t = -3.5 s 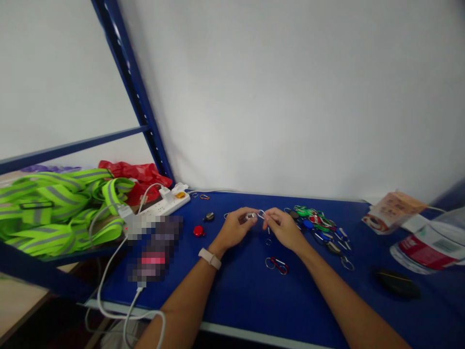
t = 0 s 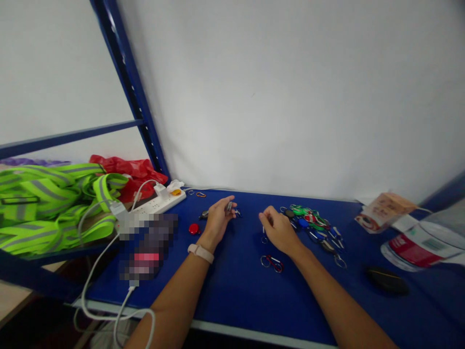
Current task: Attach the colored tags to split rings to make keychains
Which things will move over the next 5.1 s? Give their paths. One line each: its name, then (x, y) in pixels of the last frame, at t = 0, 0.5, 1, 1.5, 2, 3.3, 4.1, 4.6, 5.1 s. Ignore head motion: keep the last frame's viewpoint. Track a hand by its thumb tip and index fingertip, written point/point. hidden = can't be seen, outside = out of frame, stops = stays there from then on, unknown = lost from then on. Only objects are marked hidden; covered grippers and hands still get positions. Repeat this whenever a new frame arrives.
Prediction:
round silver tag: (230, 207) (231, 204) (238, 208) (238, 208) (239, 209) (241, 212) (244, 214) (246, 217) (246, 218)
silver split ring: hidden hidden hidden hidden (277, 232) (269, 221) (255, 222) stops
left hand: (231, 200)/(235, 198) (233, 209)/(235, 195) (247, 212)/(243, 203) (248, 212)/(242, 205) (248, 213)/(241, 205) (252, 219)/(241, 204) (255, 223)/(250, 210) (256, 226)/(252, 214) (254, 225)/(252, 215)
right hand: (260, 215)/(264, 222) (260, 218)/(258, 222) (258, 221)/(257, 226) (263, 216)/(262, 222) (275, 218)/(274, 221) (271, 217)/(270, 218) (258, 227)/(256, 218) stops

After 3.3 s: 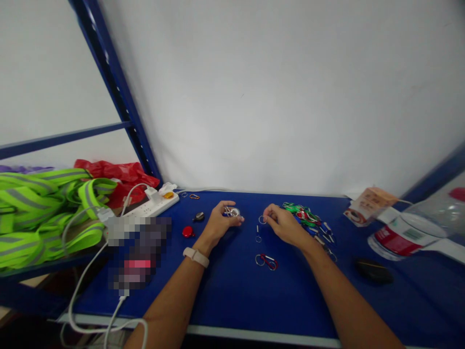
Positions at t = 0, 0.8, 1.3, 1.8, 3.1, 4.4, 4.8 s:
round silver tag: (235, 212) (238, 215) (240, 218) (240, 219) (241, 220) (245, 221) (246, 224)
silver carabiner: (227, 211) (230, 215) (232, 218) (234, 219) (235, 220) hidden (238, 238)
silver split ring: (262, 220) (249, 222) (248, 224) (248, 223) (249, 222) (252, 215) (252, 215)
left hand: (245, 219)/(235, 205) (248, 223)/(243, 211) (250, 225)/(246, 214) (248, 225)/(246, 215) (247, 223)/(248, 217) (254, 227)/(252, 223) (253, 225)/(252, 224)
right hand: (265, 217)/(264, 217) (252, 227)/(250, 218) (251, 226)/(250, 216) (251, 227)/(250, 216) (250, 225)/(252, 214) (254, 215)/(259, 210) (252, 218)/(256, 213)

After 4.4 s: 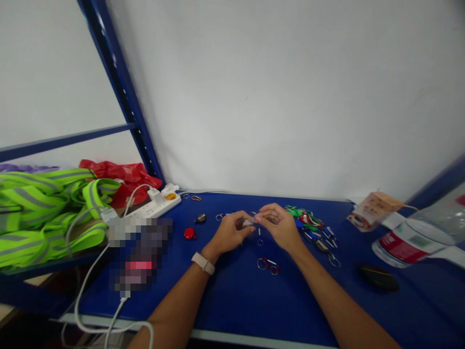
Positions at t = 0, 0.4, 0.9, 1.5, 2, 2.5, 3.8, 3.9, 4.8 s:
round silver tag: (247, 223) (248, 226) hidden hidden hidden (241, 222) (233, 218) stops
left hand: (256, 229)/(254, 225) (255, 227)/(254, 226) (251, 221)/(252, 226) (253, 223)/(252, 223) (249, 219)/(251, 219) (252, 223)/(254, 224) (242, 217)/(243, 220) (241, 217)/(243, 220) (245, 220)/(247, 223)
right hand: (256, 217)/(261, 212) (254, 220)/(258, 215) (256, 216)/(252, 219) (257, 221)/(258, 225) (254, 223)/(256, 230) (257, 218)/(257, 219) (299, 200)/(300, 198) (271, 210)/(271, 207) (261, 217)/(261, 214)

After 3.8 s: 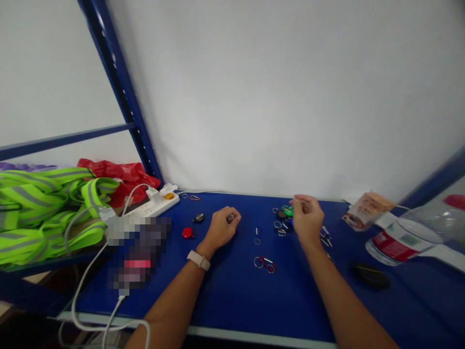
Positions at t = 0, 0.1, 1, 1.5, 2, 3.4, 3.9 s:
round silver tag: (231, 218) (231, 218) (234, 220) (236, 220) (243, 217) hidden hidden
left hand: (239, 217)/(241, 220) (239, 217)/(241, 219) (243, 220)/(245, 223) (246, 220)/(246, 221) (242, 216)/(246, 205) (233, 209)/(233, 206) (196, 195)/(210, 200)
right hand: (295, 200)/(297, 198) (268, 209)/(268, 207) (258, 217)/(259, 214) (256, 218)/(256, 216) (249, 223)/(249, 216) (297, 208)/(301, 209) (289, 210)/(281, 206)

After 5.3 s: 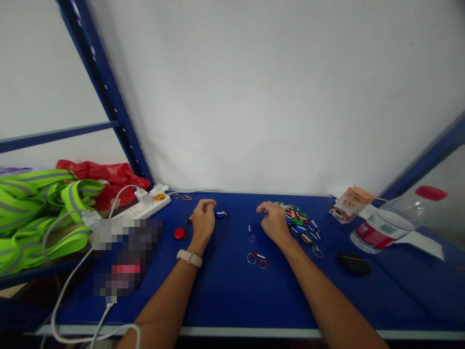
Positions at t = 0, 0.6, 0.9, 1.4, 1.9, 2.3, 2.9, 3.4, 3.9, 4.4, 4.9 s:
blue tag keychain with clip and ring: (220, 214) (220, 214) (220, 214) (228, 217) (241, 222) (240, 219) hidden hidden hidden hidden hidden
red carabiner with ring: (259, 260) (259, 260) (259, 260) (259, 260) (259, 260) (259, 260) (259, 260) (259, 260) (259, 260) (238, 245) (237, 245)
left hand: (211, 205)/(215, 202) (211, 208)/(215, 203) (211, 208)/(215, 203) (212, 209)/(215, 203) (221, 212)/(225, 206) (221, 213)/(225, 207) (220, 213)/(224, 207) (219, 214)/(225, 209) (199, 205)/(200, 198) (220, 211)/(219, 204) (250, 234)/(255, 222)
right hand: (269, 219)/(258, 213) (269, 217)/(258, 214) (271, 219)/(260, 214) (273, 211)/(264, 211) (261, 215)/(252, 215) (241, 222)/(243, 219) (278, 203)/(279, 202) (256, 230)/(260, 233) (253, 225)/(263, 233) (249, 249)/(248, 253) (285, 208)/(288, 215)

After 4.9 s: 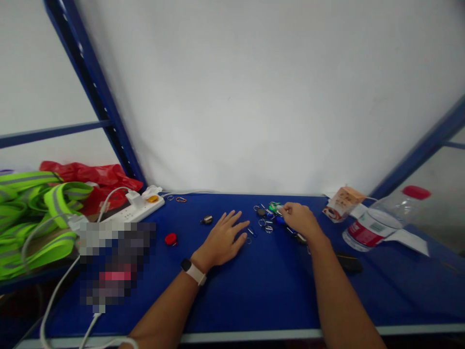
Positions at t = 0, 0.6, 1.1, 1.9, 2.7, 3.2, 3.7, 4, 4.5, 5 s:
round blue tag: hidden hidden hidden (224, 212) (229, 218) (234, 220) (235, 221) (235, 221) (236, 223) (222, 212)
small split ring: (248, 240) (248, 240) (248, 240) (248, 239) (241, 222) hidden hidden hidden hidden hidden
left hand: (245, 235)/(251, 223) (236, 224)/(238, 222) (243, 232)/(244, 208) (229, 213)/(230, 205) (236, 225)/(235, 209) (241, 229)/(242, 216) (241, 229)/(242, 217) (241, 231)/(245, 221) (239, 232)/(243, 224) (228, 215)/(230, 207)
right hand: (280, 209)/(283, 215) (281, 204)/(284, 210) (253, 211)/(255, 222) (249, 241)/(250, 240) (243, 221)/(243, 222) (239, 219)/(240, 221) (238, 220)/(240, 223) (241, 217)/(242, 221) (242, 215)/(243, 220) (243, 222)/(243, 222)

